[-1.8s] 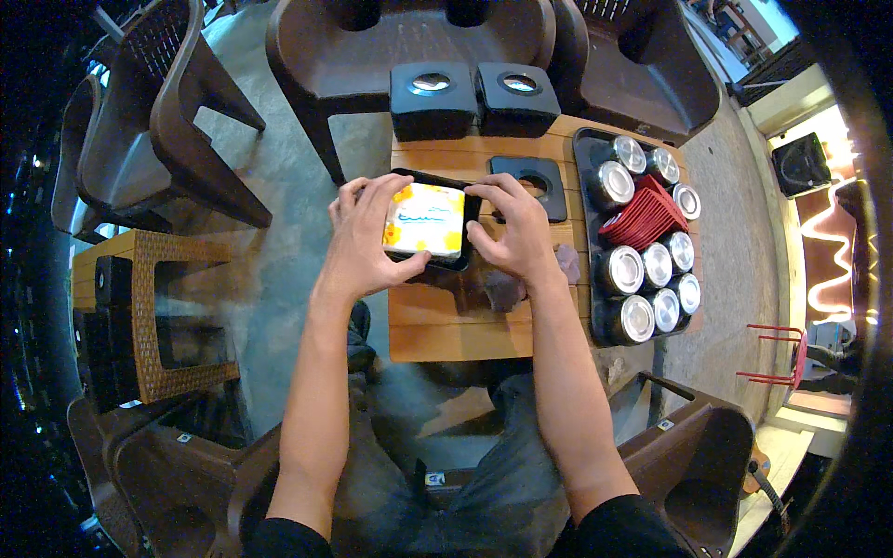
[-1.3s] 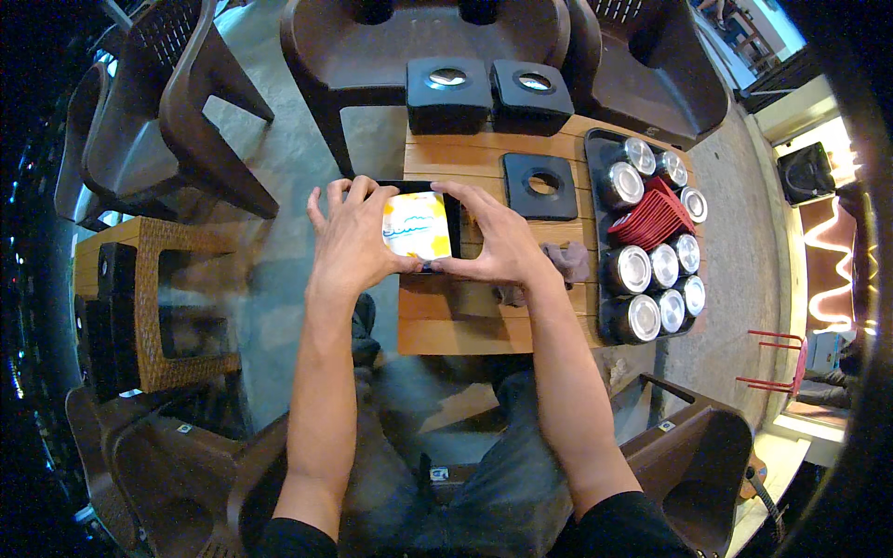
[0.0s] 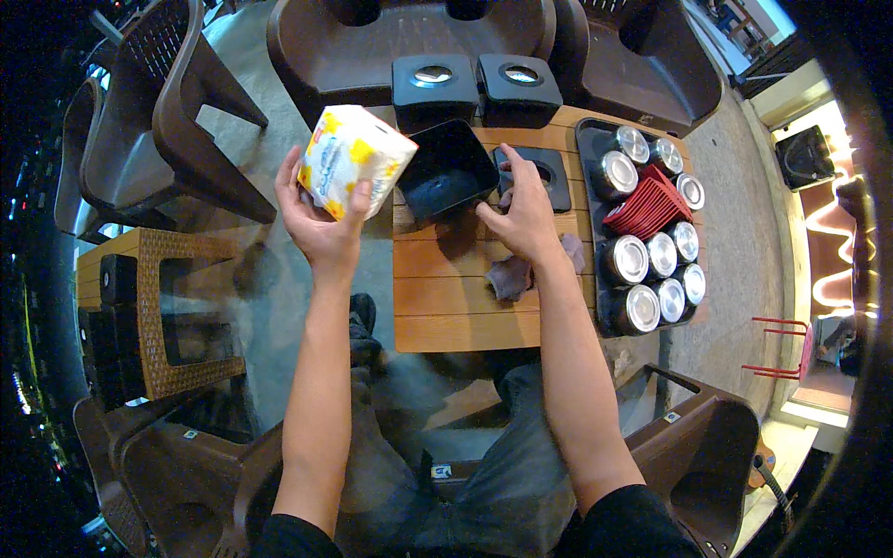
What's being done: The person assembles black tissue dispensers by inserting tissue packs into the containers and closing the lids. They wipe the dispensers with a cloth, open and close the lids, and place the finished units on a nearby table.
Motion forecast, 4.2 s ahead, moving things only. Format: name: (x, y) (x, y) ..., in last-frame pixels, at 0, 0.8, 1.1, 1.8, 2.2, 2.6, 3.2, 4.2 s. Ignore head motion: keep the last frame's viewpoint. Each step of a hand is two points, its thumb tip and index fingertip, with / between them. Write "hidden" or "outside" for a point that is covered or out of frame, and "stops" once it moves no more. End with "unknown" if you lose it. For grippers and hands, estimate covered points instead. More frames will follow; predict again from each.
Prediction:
white and yellow tissue pack: (354, 162) (341, 168) (369, 183) (349, 210) (336, 200) (350, 217) (348, 200) (323, 183)
gray-purple cloth: (519, 275) (520, 277) (450, 280) (430, 254) (346, 249) (394, 232) (391, 252) (367, 258)
left hand: (365, 180)/(295, 149) (275, 188)/(333, 153) (294, 210)/(355, 158) (291, 222)/(324, 162) (326, 223)/(320, 170) (339, 227)/(333, 178) (316, 211)/(336, 153) (269, 214)/(312, 162)
right hand: (482, 204)/(505, 145) (498, 290)/(510, 267) (458, 260)/(490, 256) (458, 216)/(468, 197) (373, 244)/(365, 215) (408, 207)/(409, 183) (423, 204)/(426, 188) (378, 215)/(386, 194)

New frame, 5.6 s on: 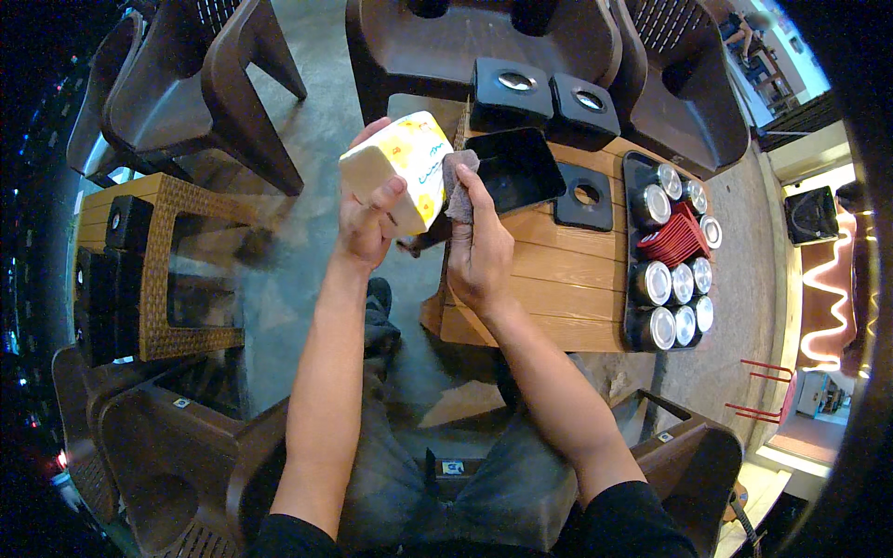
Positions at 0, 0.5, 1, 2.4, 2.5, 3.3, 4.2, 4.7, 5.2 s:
white and yellow tissue pack: (400, 170) (400, 176) (413, 166) (401, 162) (401, 165) (440, 174) (558, 177) (558, 169) (558, 169)
black dispenser container: (516, 170) (516, 170) (516, 170) (516, 170) (516, 170) (516, 170) (543, 174) (563, 171) (563, 171)
gray-purple cloth: (452, 198) (447, 209) (472, 179) (441, 182) (450, 176) (601, 292) (568, 302) (570, 287) (588, 296)
black dispenser lid with oval hole: (585, 197) (585, 197) (585, 197) (585, 197) (585, 197) (585, 197) (576, 195) (608, 187) (514, 180)
left hand: (403, 180)/(382, 122) (332, 149)/(368, 124) (366, 149)/(401, 138) (391, 155)/(396, 140) (385, 156)/(394, 138) (391, 164)/(394, 123) (510, 198)/(494, 161) (497, 189)/(475, 149) (517, 228)/(489, 119)
right hand: (457, 214)/(459, 167) (459, 210)/(456, 167) (454, 215)/(482, 159) (383, 286)/(443, 178) (392, 277)/(452, 172) (657, 232)/(668, 205) (550, 227)/(577, 200) (567, 204)/(603, 194) (495, 246)/(519, 201)

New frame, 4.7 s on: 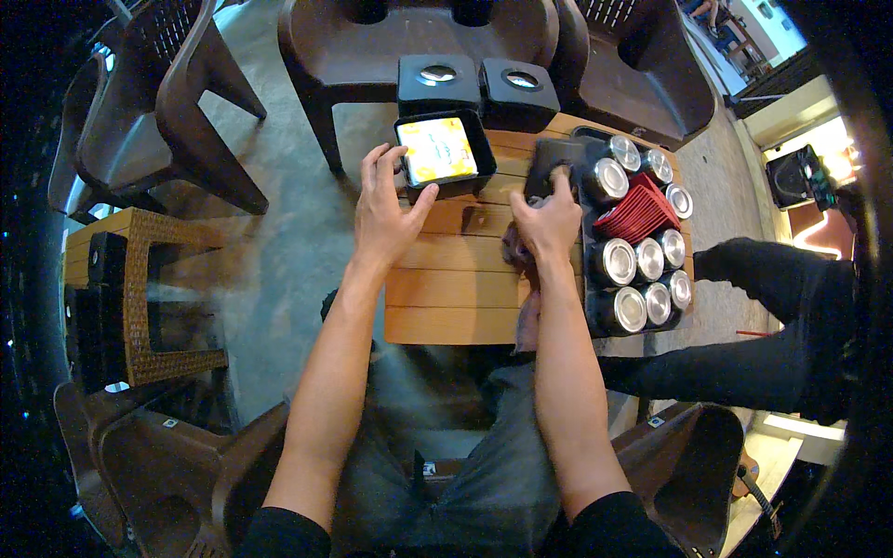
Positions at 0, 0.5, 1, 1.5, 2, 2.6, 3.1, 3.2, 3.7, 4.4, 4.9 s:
gray-purple cloth: (525, 276) (527, 284) (435, 239) (510, 295) (518, 295) (515, 293) (515, 290) (518, 291) (521, 293) (508, 293) (496, 285)
black dispenser lid with oval hole: (554, 167) (434, 173) (380, 179) (389, 180) (389, 184) (388, 186) (390, 190) (387, 192) (406, 232) (425, 216) (426, 212)
left hand: (429, 185)/(402, 148) (417, 221)/(394, 116) (324, 157)/(377, 110) (335, 156)/(383, 111) (318, 160)/(389, 115) (308, 161)/(384, 119) (310, 159)/(396, 121) (306, 158)/(401, 123) (375, 158)/(444, 182) (379, 150)/(456, 179) (387, 152)/(459, 171)
right hand: (511, 190)/(550, 175) (421, 242)/(440, 194) (418, 228)/(433, 187) (396, 225)/(399, 212) (426, 200)/(434, 193) (443, 185)/(453, 184) (441, 187)/(453, 181) (451, 181)/(462, 177) (439, 188)/(448, 178) (390, 234)/(394, 220) (383, 235)/(388, 220)

